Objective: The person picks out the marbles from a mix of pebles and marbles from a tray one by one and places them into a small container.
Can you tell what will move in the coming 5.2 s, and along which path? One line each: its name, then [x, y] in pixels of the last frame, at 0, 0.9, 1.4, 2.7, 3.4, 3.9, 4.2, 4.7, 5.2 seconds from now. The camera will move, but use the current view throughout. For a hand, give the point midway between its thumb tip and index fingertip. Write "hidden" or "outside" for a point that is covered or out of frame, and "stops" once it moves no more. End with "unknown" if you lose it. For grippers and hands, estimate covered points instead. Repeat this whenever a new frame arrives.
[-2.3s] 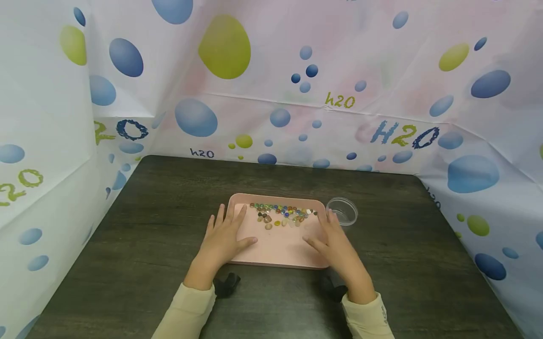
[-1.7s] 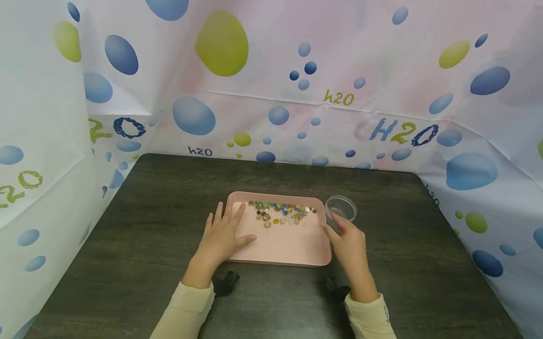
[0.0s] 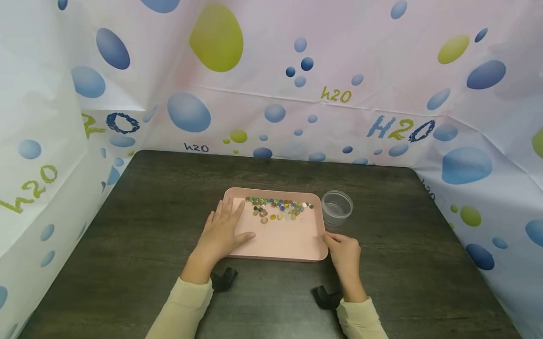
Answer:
green glass marble: [248, 199] [248, 199] [249, 198] [251, 197] [277, 188] [302, 191] [315, 194] [334, 195] [339, 199]
left hand: [247, 218] [250, 194] [249, 197] [252, 196] [278, 187] [302, 190] [316, 192] [335, 193] [340, 197]

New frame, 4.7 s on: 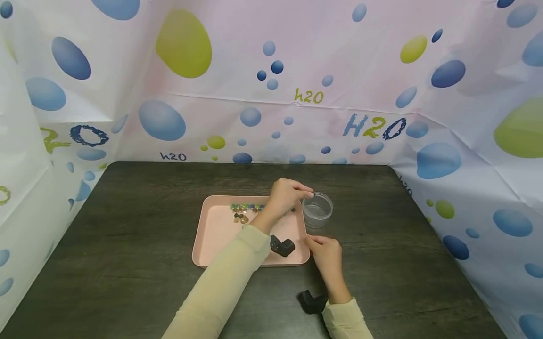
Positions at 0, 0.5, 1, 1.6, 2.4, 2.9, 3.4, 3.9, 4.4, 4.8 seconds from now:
left hand: [313, 193] [319, 197] [319, 198] [321, 196] [318, 194] [292, 190] [272, 188] [245, 189] [239, 196] [238, 203]

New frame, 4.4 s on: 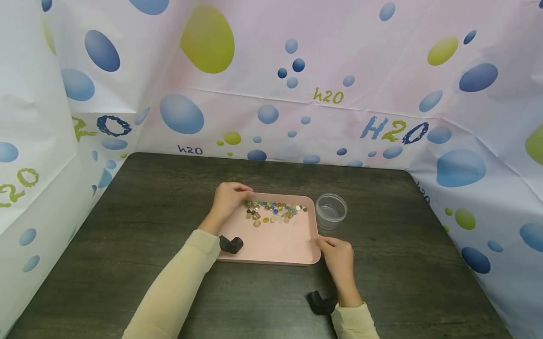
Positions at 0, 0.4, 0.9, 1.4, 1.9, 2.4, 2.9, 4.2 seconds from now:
glass marble: hidden hidden hidden hidden [252, 206] [252, 201] [261, 199] [314, 198]
left hand: [253, 192] [252, 199] [251, 204] [252, 209] [252, 207] [253, 200] [262, 198] [316, 195]

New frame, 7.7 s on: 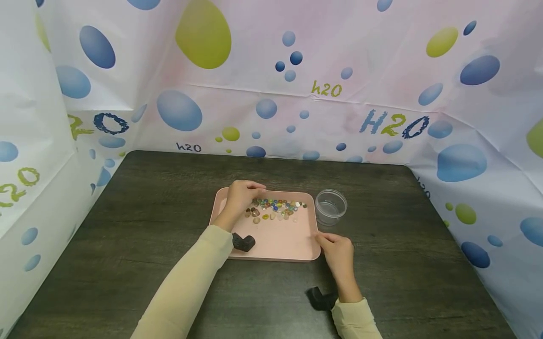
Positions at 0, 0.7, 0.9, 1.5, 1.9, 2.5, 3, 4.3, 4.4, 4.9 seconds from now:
glass marble: hidden [252, 200] [252, 200] [253, 199] [253, 200] [257, 195] [277, 192] [325, 197] [326, 198] hidden
left hand: [265, 189] [252, 193] [251, 194] [252, 198] [253, 200] [258, 193] [278, 189] [327, 195] stops

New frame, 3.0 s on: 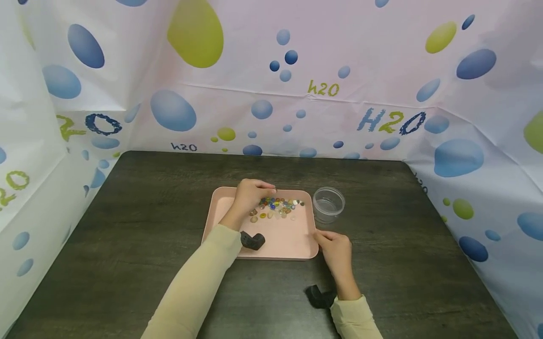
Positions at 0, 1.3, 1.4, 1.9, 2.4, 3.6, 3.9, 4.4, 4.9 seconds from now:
glass marble: [274, 191] [322, 197] [323, 197] hidden hidden hidden hidden hidden hidden
left hand: [275, 189] [324, 194] [324, 194] [327, 193] [325, 195] [283, 188] [271, 188] [259, 192] [256, 197]

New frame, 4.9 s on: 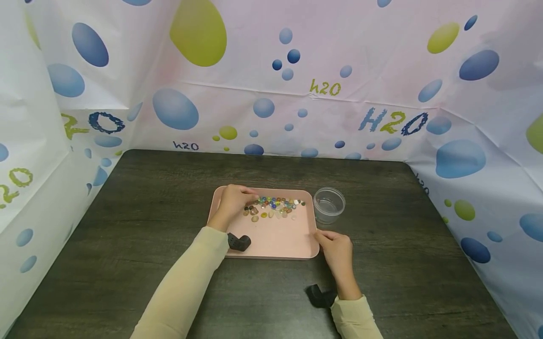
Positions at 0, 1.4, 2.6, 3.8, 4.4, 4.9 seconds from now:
glass marble: [258, 199] [259, 200] [299, 191] [326, 198] hidden hidden
left hand: [258, 196] [259, 198] [300, 189] [328, 196] stops

